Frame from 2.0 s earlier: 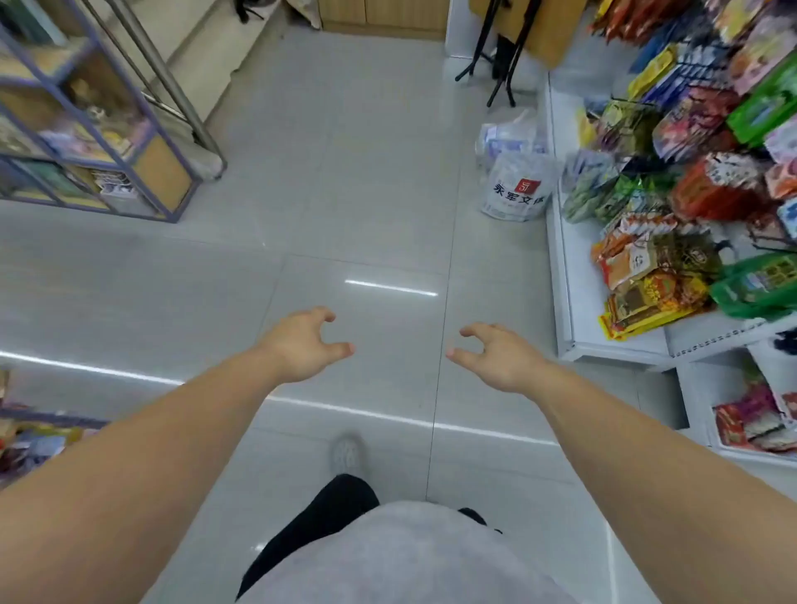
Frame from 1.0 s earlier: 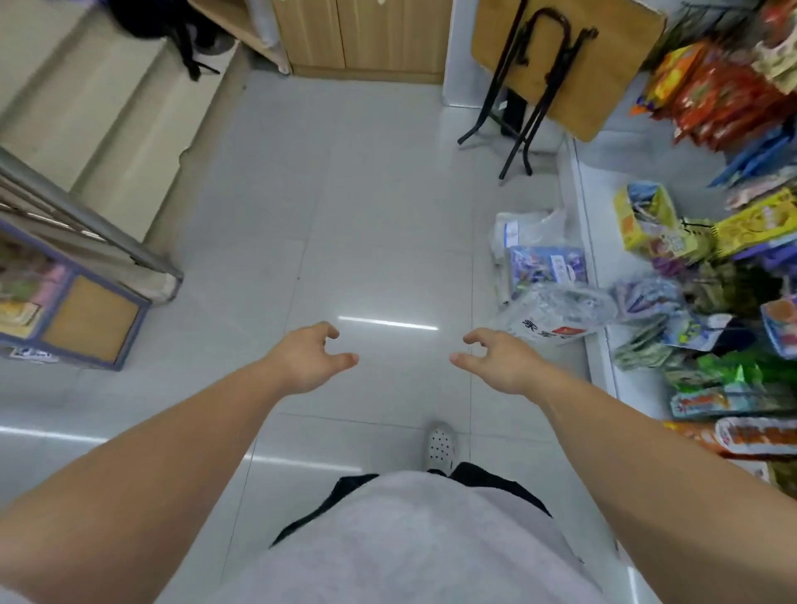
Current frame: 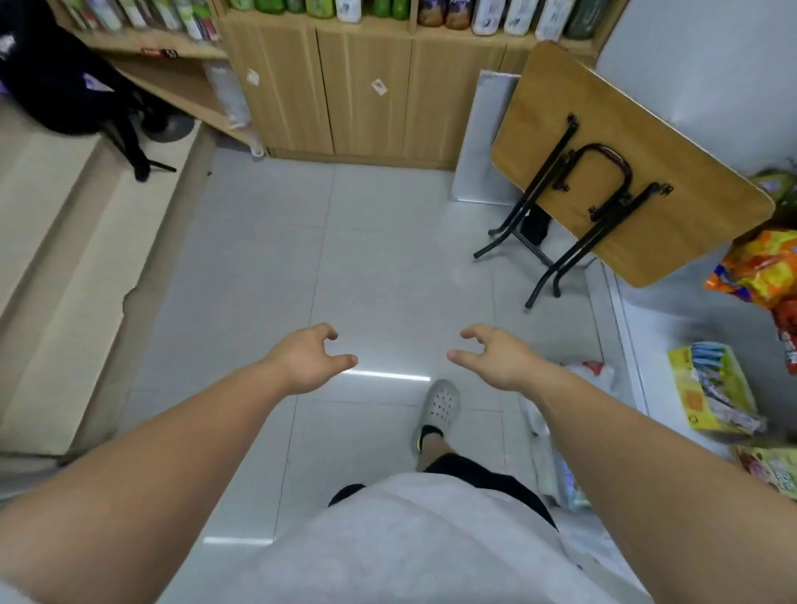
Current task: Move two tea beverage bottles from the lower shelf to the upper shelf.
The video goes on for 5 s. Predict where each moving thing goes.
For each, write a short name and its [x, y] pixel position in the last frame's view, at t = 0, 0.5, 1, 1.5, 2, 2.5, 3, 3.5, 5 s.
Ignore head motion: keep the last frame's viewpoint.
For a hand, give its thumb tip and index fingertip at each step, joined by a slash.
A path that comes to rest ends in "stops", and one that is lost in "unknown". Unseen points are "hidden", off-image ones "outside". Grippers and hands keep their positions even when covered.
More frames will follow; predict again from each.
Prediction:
green tea bottle with white leaf label: [521, 15] [521, 15] [521, 15] [521, 15] [521, 15] [521, 15] [526, 10] [528, 8] outside
yellow tea bottle with white label: [554, 17] [554, 17] [554, 17] [554, 17] [554, 17] [554, 17] [558, 9] [562, 10] outside
left hand: [356, 356]/[335, 335] [401, 154]/[378, 152] [388, 43]/[373, 47] outside outside outside outside outside outside
right hand: [447, 352]/[461, 334] [471, 160]/[478, 162] [448, 49]/[460, 58] outside/[492, 6] outside outside [555, 3]/outside [559, 6]/outside outside

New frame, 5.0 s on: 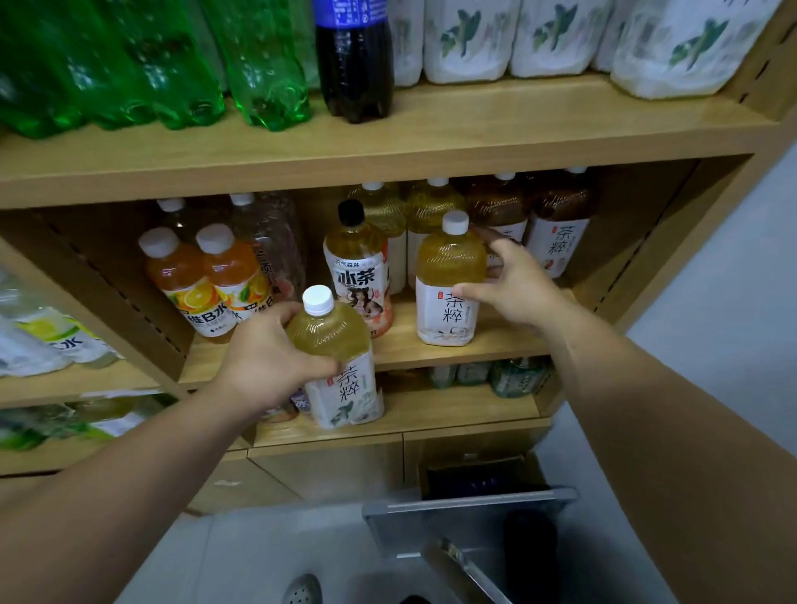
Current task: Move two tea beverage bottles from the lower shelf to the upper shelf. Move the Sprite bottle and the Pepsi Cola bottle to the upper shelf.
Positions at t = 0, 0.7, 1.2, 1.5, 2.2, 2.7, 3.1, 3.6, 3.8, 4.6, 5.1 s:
green tea bottle with white leaf label: [335, 361] [319, 354] [300, 349] [280, 352] [251, 344] [351, 295] [371, 273] [379, 271] [377, 271] [375, 280] [375, 280]
yellow tea bottle with white label: [450, 281] [448, 279] [438, 265] [433, 262] stops
black-capped iced tea bottle: [357, 268] [357, 268] [357, 268] [357, 268] [368, 287] [461, 305] [501, 289] [499, 284] [502, 280] [491, 297] [491, 297]
green Sprite bottle: [264, 56] [264, 56] [264, 56] [264, 56] [264, 56] [264, 56] [264, 56] [264, 56] [264, 56] [264, 56] outside
Pepsi bottle: [355, 52] [355, 52] [355, 52] [355, 52] [355, 52] [355, 52] [355, 52] [355, 52] [355, 52] [355, 52] outside
left hand: [346, 366]/[321, 320] [332, 363]/[303, 312] [307, 358]/[282, 307] [286, 358]/[264, 309] [257, 350]/[243, 301] [353, 309]/[344, 280] [378, 278]/[362, 227] [383, 266]/[356, 238] [380, 269]/[357, 247] [240, 78]/[180, 5] [274, 19]/outside
right hand: [453, 291]/[468, 241] [445, 319]/[479, 244] [441, 300]/[467, 263] [366, 275]/[402, 230] [342, 301]/[379, 259] [432, 318]/[483, 245] [475, 295]/[531, 232] [477, 291]/[528, 237] [482, 286]/[528, 239] [349, 42]/outside [319, 39]/outside

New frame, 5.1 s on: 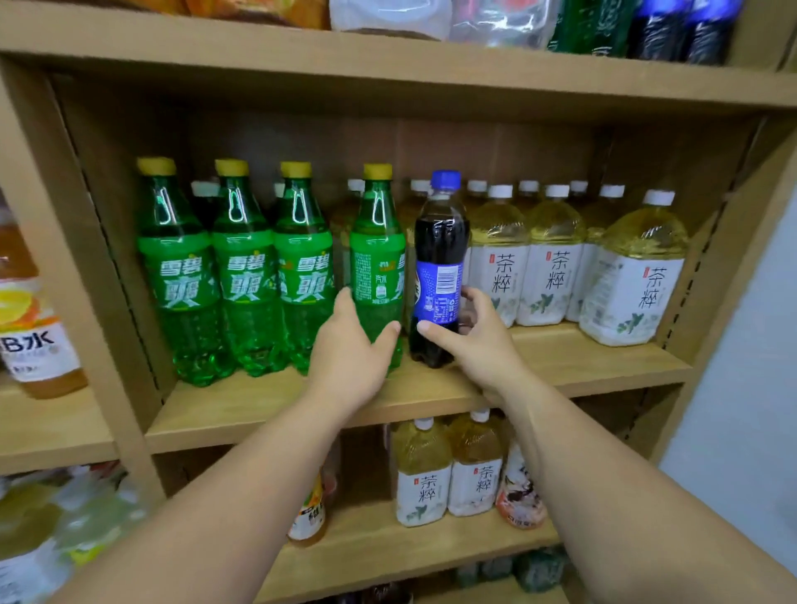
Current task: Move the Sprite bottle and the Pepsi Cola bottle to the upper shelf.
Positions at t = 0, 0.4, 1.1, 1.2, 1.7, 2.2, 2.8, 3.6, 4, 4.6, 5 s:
green Sprite bottle: [377, 268] [390, 272] [389, 274] [388, 276] [471, 240] outside outside outside outside outside outside
Pepsi bottle: [440, 271] [450, 272] [447, 277] [444, 279] [529, 260] outside outside outside outside outside outside
left hand: [394, 318]/[341, 282] [398, 332]/[360, 290] [418, 332]/[366, 292] [419, 331]/[364, 294] [485, 311]/[477, 269] outside outside outside [690, 0]/outside [698, 3]/outside [511, 205]/[508, 172]
right hand: [418, 326]/[449, 289] [410, 333]/[442, 302] [442, 331]/[443, 307] [436, 333]/[441, 308] [506, 313]/[521, 287] outside outside [744, 11]/outside [741, 29]/outside [751, 43]/outside [607, 190]/[616, 167]

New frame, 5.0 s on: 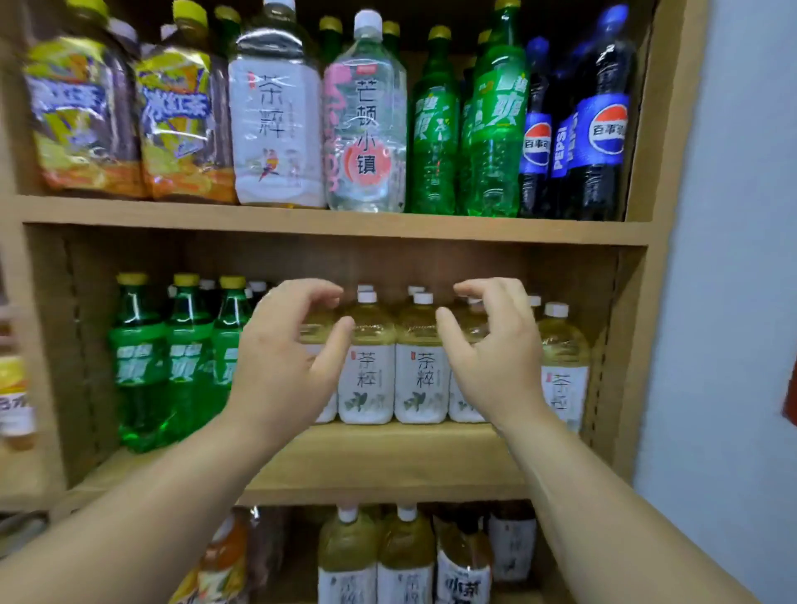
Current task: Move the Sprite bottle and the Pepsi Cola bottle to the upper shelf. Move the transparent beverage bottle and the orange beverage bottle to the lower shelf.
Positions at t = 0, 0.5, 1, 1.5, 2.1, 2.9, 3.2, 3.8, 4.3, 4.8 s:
clear bottle with pink label: [366, 118] [366, 118] [366, 118] [370, 117] [380, 89] [284, 511] outside [256, 592] [252, 575] [252, 575]
orange vitamin drink bottle: [129, 575] [129, 575] [129, 575] [129, 575] [129, 575] [129, 575] [129, 575] [116, 555] [136, 540] [100, 594]
orange vitamin drink bottle: [222, 567] [222, 567] [222, 567] [222, 567] [222, 567] [222, 567] [222, 567] [222, 567] [222, 567] [202, 577]
left hand: [345, 320]/[340, 296] [190, 396]/[155, 359] [191, 358]/[174, 315] [258, 216]/[255, 171] [281, 217]/[268, 175] [283, 520]/[280, 426] outside/[212, 551] [172, 594]/[157, 546] [177, 547]/[175, 531] [146, 575]/[135, 550]
right hand: [445, 309]/[455, 290] [238, 377]/[271, 347] [233, 341]/[250, 329] [345, 151]/[405, 135] [337, 130]/[403, 121] [272, 553]/[307, 448] outside/[276, 571] outside/[277, 580] [225, 555]/[251, 538] [187, 556]/[209, 519]

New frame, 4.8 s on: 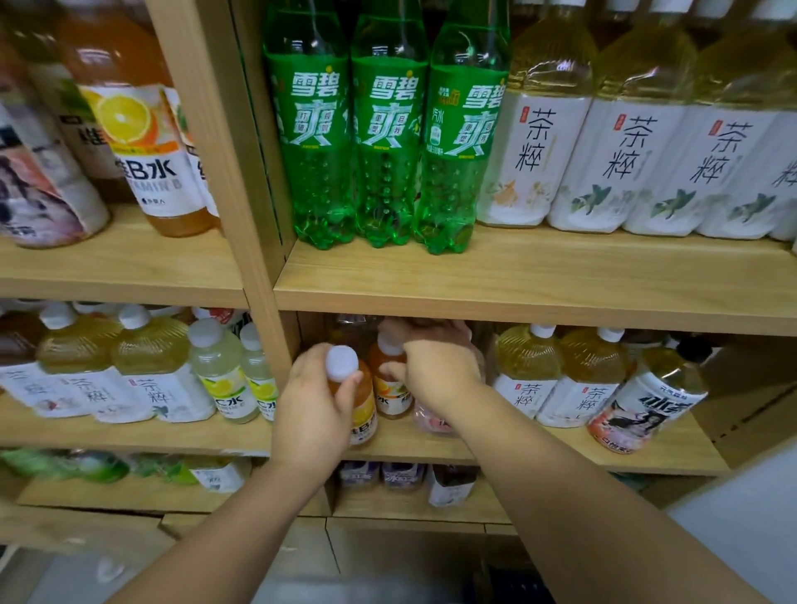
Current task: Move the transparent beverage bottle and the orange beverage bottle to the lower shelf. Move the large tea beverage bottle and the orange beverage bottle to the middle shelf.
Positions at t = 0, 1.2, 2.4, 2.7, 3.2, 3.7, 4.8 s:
orange vitamin drink bottle: [352, 399] [653, 159] [636, 165] stops
orange vitamin drink bottle: [390, 374] [753, 137] outside stops
left hand: [351, 372]/[329, 348] outside outside unknown
right hand: [381, 357]/[388, 324] outside outside unknown

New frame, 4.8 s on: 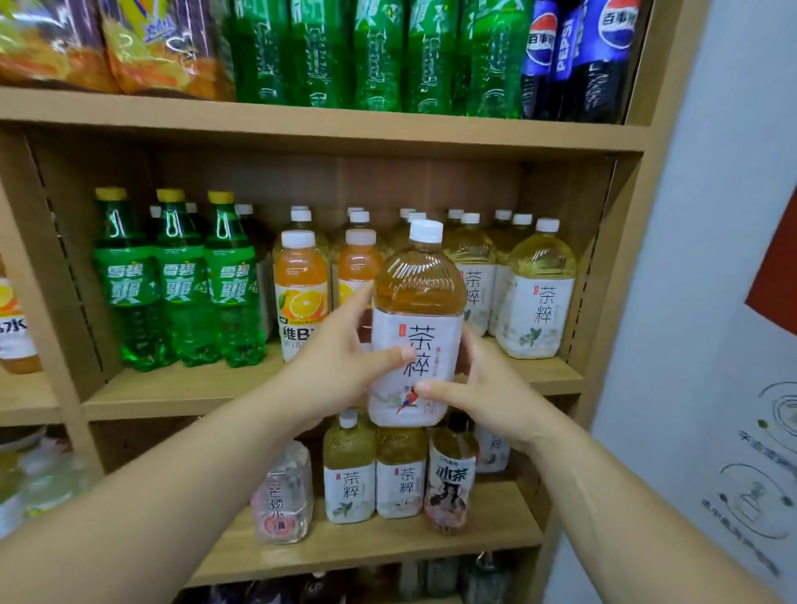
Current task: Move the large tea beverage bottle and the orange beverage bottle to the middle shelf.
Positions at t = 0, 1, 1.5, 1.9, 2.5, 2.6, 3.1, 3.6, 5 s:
orange vitamin drink bottle: [301, 299] [302, 306] [255, 317] [258, 317] [327, 321] [319, 320] [256, 323] [252, 326] [377, 302]
orange vitamin drink bottle: [359, 271] [359, 271] [356, 293] [350, 307] [499, 298] [489, 298] [418, 300] [379, 300] [424, 297]
large amber tea bottle with red bird label: [417, 328] [433, 301] [429, 298] [429, 298] [429, 298] [426, 298] [361, 295] [320, 295] [314, 291]
left hand: [412, 349]/[409, 292] [323, 329]/[289, 290] [276, 344]/[250, 307] [275, 346]/[251, 310] [345, 350]/[322, 311] [341, 349]/[316, 310] [282, 354]/[256, 317] [274, 355]/[250, 314] [351, 474]/[336, 443]
right hand: [418, 384]/[425, 317] [428, 341]/[447, 300] [329, 328]/[386, 275] [328, 330]/[364, 300] [467, 316]/[511, 291] [458, 318]/[499, 291] [395, 321]/[425, 288] [357, 323]/[388, 288] [407, 447]/[409, 429]

